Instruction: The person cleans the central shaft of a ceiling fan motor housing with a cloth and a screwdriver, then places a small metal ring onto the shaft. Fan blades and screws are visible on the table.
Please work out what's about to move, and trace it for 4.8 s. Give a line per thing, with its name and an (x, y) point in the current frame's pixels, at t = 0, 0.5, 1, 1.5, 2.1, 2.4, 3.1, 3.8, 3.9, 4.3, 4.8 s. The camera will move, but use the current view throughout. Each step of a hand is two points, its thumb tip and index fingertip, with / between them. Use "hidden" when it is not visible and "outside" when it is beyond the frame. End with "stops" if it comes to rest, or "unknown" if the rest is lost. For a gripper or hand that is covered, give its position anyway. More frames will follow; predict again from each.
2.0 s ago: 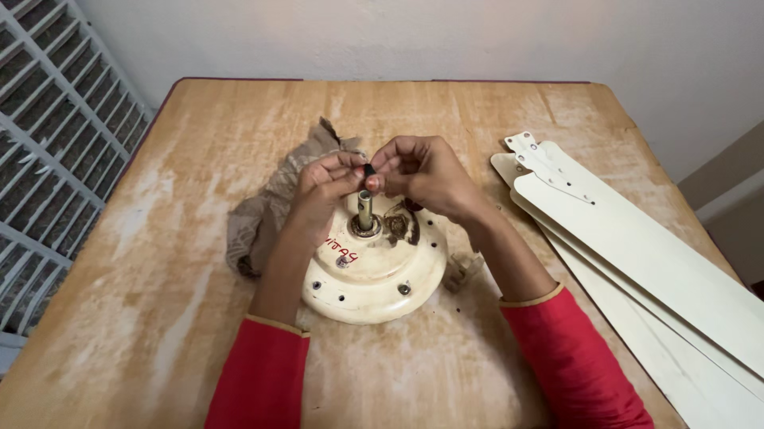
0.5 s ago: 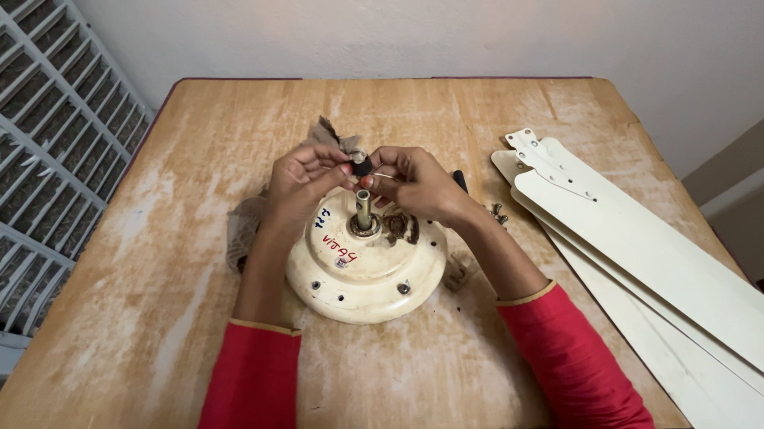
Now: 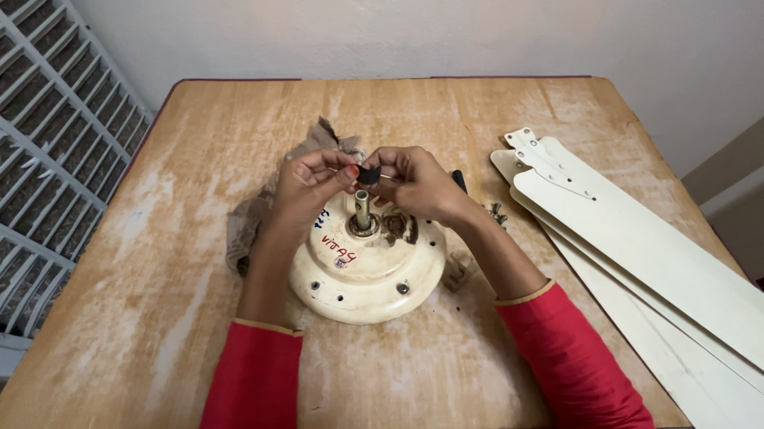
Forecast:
left hand: (356, 173)/(354, 164) (357, 170)/(355, 164) (358, 174)/(356, 163) (357, 172)/(358, 166) (359, 168)/(362, 163) (358, 166)/(364, 163) (367, 163)/(369, 160) (370, 174)/(373, 163) (371, 175)/(370, 163) (370, 176)/(368, 169) (366, 177)/(364, 147)
right hand: (367, 188)/(358, 180) (372, 187)/(365, 182) (374, 190)/(364, 180) (374, 190)/(356, 178) (372, 187)/(362, 188) (371, 184)/(359, 183) (381, 169)/(380, 169) (375, 164)/(369, 165) (376, 164)/(371, 163) (376, 168)/(370, 165) (377, 172)/(372, 165)

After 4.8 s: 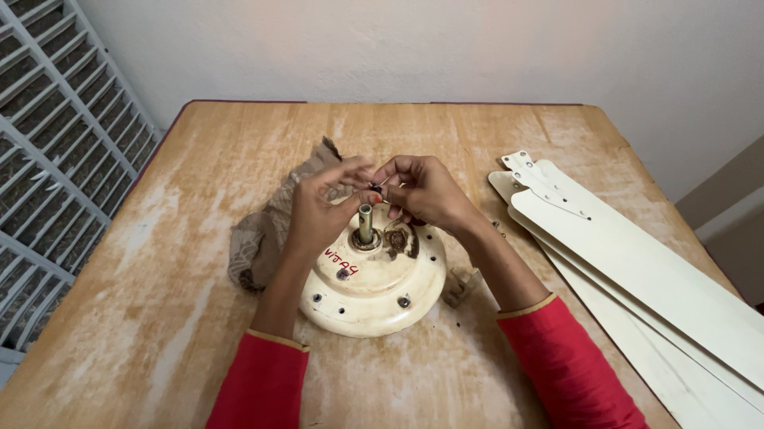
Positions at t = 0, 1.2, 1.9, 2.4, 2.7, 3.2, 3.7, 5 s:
thin wires with black electrical tape: (376, 189) (366, 187) (364, 190) (361, 188) (354, 186) (350, 193) (345, 192) (362, 186)
left hand: (370, 196)/(369, 168) (360, 188)/(359, 177) (357, 189)/(360, 179) (355, 190)/(358, 180) (349, 183)/(349, 176) (345, 191)/(345, 186) (335, 189)/(342, 188) (354, 189)/(359, 178)
right hand: (381, 191)/(376, 185) (368, 185)/(358, 193) (370, 194)/(358, 201) (368, 204)/(358, 202) (360, 195)/(353, 196) (362, 192)/(364, 195) (361, 194)/(361, 196) (377, 200)/(363, 180)

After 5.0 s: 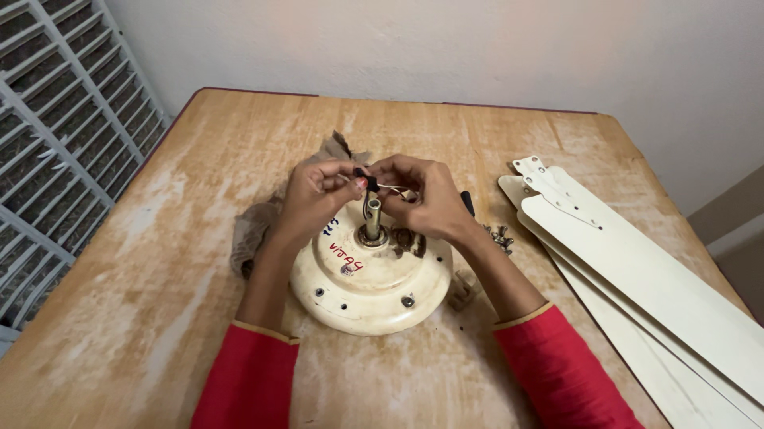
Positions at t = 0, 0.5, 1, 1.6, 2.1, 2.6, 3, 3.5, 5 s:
left hand: (362, 184)/(367, 174) (363, 185)/(368, 170) (364, 184)/(368, 171) (369, 189)/(372, 171) (375, 183)/(376, 168) (378, 193)/(387, 178) (370, 185)/(374, 173) (363, 183)/(365, 173) (360, 181)/(358, 187)
right hand: (385, 197)/(372, 176) (381, 183)/(378, 182) (378, 182)/(378, 180) (385, 171)/(381, 177) (385, 172)/(383, 176) (382, 175)/(380, 182) (383, 166)/(375, 173) (370, 196)/(364, 204) (375, 193)/(378, 199)

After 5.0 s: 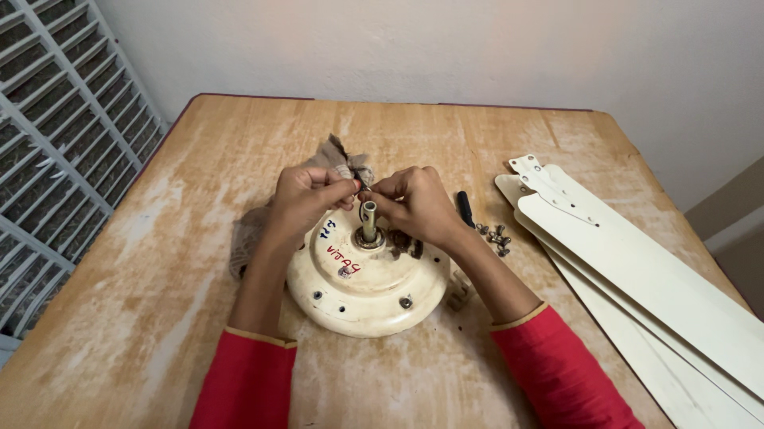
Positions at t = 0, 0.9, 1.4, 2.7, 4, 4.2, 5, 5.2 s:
thin wires with black electrical tape: (362, 187) (359, 182) (358, 183) (351, 176) (356, 183) stops
left hand: (356, 183)/(353, 190) (353, 194)/(356, 178) (352, 190)/(352, 184) (347, 181)/(339, 184) (350, 191)/(359, 187) (349, 187)/(355, 180) (356, 185)/(360, 191) (357, 182)/(360, 186)
right hand: (370, 195)/(373, 201) (374, 196)/(369, 197) (373, 196)/(366, 193) (373, 197)/(366, 195) (368, 194)/(370, 198) (369, 196)/(368, 198) (367, 195)/(372, 199) (359, 192)/(365, 173)

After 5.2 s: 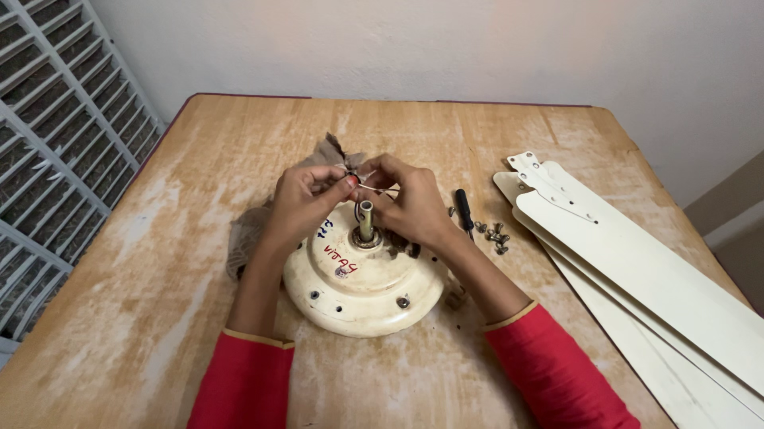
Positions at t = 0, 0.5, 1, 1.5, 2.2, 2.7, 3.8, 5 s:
left hand: (353, 181)/(357, 185) (350, 182)/(357, 179) (350, 181)/(356, 174) (356, 186)/(362, 178) (356, 188)/(366, 181) (349, 192)/(353, 168) (348, 189)/(357, 176) (354, 183)/(359, 174)
right hand: (355, 191)/(361, 172) (360, 189)/(357, 175) (370, 189)/(358, 177) (362, 178)/(348, 179) (360, 191)/(357, 188) (362, 187)/(353, 182) (362, 188)/(365, 187) (371, 175)/(375, 181)

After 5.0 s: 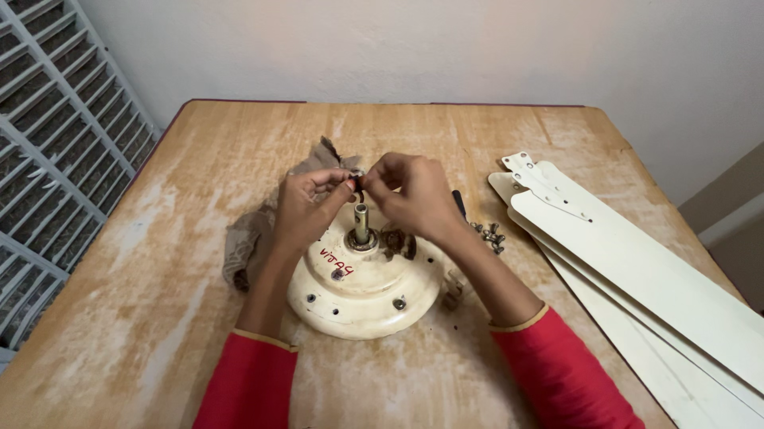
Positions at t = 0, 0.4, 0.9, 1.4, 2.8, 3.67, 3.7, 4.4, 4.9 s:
left hand: (348, 186)/(353, 177) (358, 187)/(361, 178) (359, 190)/(358, 184) (360, 186)/(356, 182) (343, 181)/(316, 169) (343, 177)/(318, 165) (343, 177)/(318, 164) (344, 175)/(326, 160) (341, 171)/(345, 176)
right hand: (364, 178)/(368, 184) (376, 173)/(375, 179) (369, 180)/(365, 186) (372, 174)/(366, 179) (360, 193)/(360, 183) (352, 194)/(356, 176) (352, 194)/(356, 176) (354, 192)/(356, 180) (359, 183)/(360, 177)

